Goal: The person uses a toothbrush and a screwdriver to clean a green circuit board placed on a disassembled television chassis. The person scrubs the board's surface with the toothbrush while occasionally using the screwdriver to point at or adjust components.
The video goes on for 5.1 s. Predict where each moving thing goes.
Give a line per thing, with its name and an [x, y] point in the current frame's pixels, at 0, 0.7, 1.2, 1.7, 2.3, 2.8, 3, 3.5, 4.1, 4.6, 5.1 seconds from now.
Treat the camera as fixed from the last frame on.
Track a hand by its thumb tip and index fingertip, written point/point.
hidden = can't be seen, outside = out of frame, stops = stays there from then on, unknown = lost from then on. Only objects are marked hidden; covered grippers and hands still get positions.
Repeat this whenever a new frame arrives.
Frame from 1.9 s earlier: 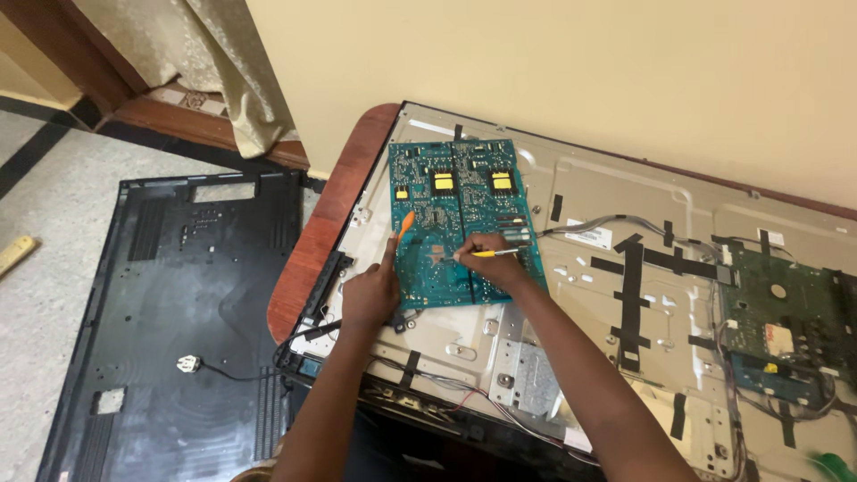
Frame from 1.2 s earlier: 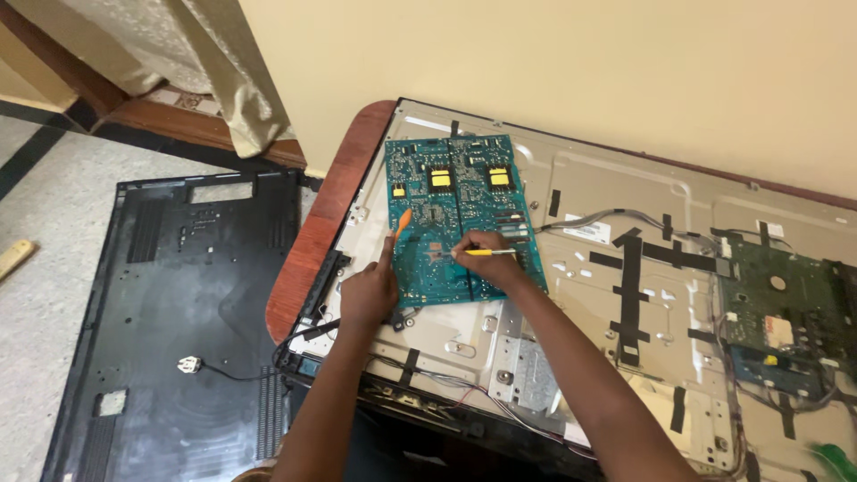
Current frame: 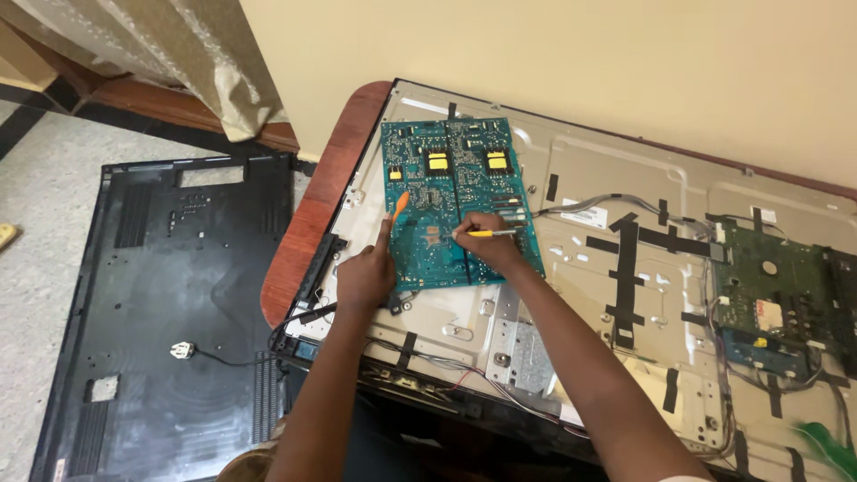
orange toothbrush: [394, 218] [435, 261] [426, 258] [417, 256] [419, 252] [435, 267] [436, 262] [436, 264] [383, 236] [387, 231] [384, 226]
small yellow screwdriver: [482, 233] [486, 229] [492, 224] [492, 226] [498, 225] [495, 227] [492, 223] [497, 224] [482, 229] [455, 237] [454, 230]
left hand: [385, 254]/[383, 216] [416, 274]/[428, 244] [416, 286]/[422, 248] [416, 285]/[410, 247] [421, 280]/[412, 248] [447, 296]/[428, 259] [440, 289]/[433, 256] [432, 300]/[429, 256] [376, 261]/[367, 233] [379, 251]/[367, 229] [380, 250]/[368, 230]
right hand: [455, 235]/[460, 236] [463, 216]/[465, 227] [471, 209]/[471, 222] [469, 210]/[469, 222] [473, 209]/[467, 220] [471, 209]/[465, 220] [472, 208]/[466, 219] [470, 208]/[466, 219] [457, 224]/[459, 220] [429, 237]/[429, 231] [429, 238]/[431, 234]

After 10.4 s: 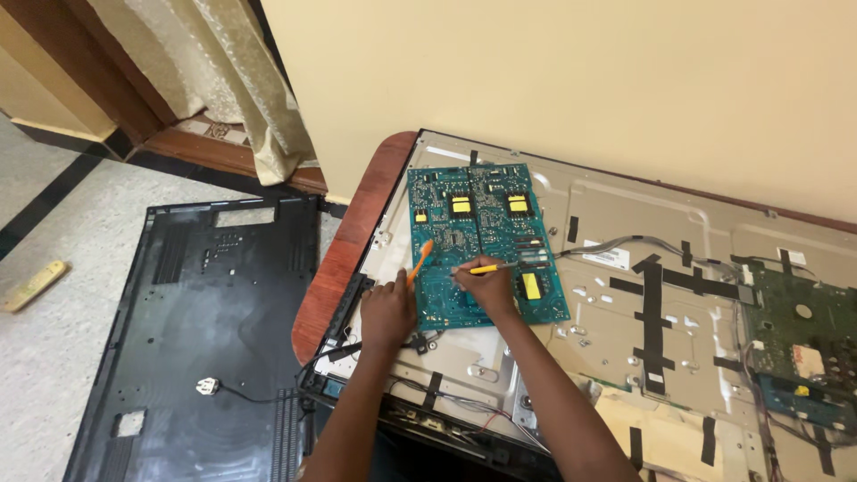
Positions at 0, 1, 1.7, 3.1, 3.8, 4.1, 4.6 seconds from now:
right hand: [455, 271]/[460, 272] [456, 270]/[463, 269] [457, 272]/[462, 271] [465, 272]/[466, 269] [468, 266]/[471, 262] [479, 276]/[479, 271] [471, 275]/[474, 276]

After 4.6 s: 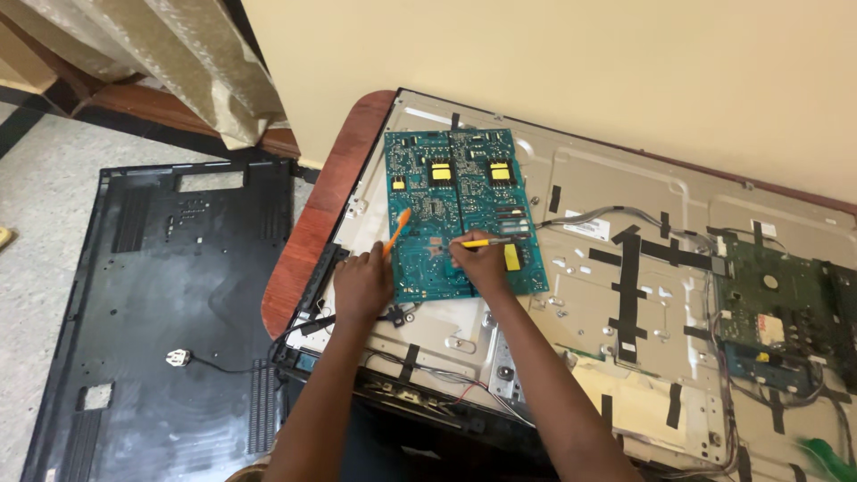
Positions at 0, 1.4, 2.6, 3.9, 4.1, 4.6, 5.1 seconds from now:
orange toothbrush: [394, 236] [396, 240] [421, 265] [416, 267] [417, 265] [432, 272] [445, 265]
small yellow screwdriver: [475, 242] [475, 253] [486, 269] [486, 274] [487, 275] [487, 273] [485, 267]
left hand: [387, 259]/[380, 246] [388, 263]/[381, 248] [407, 291]/[408, 261] [420, 294]/[412, 282] [418, 295]/[408, 269] [437, 301]/[434, 283] [458, 282]/[443, 268]
right hand: [452, 246]/[455, 247] [447, 254]/[451, 253] [468, 252]/[472, 249] [468, 259]/[470, 256] [469, 258]/[472, 254] stops

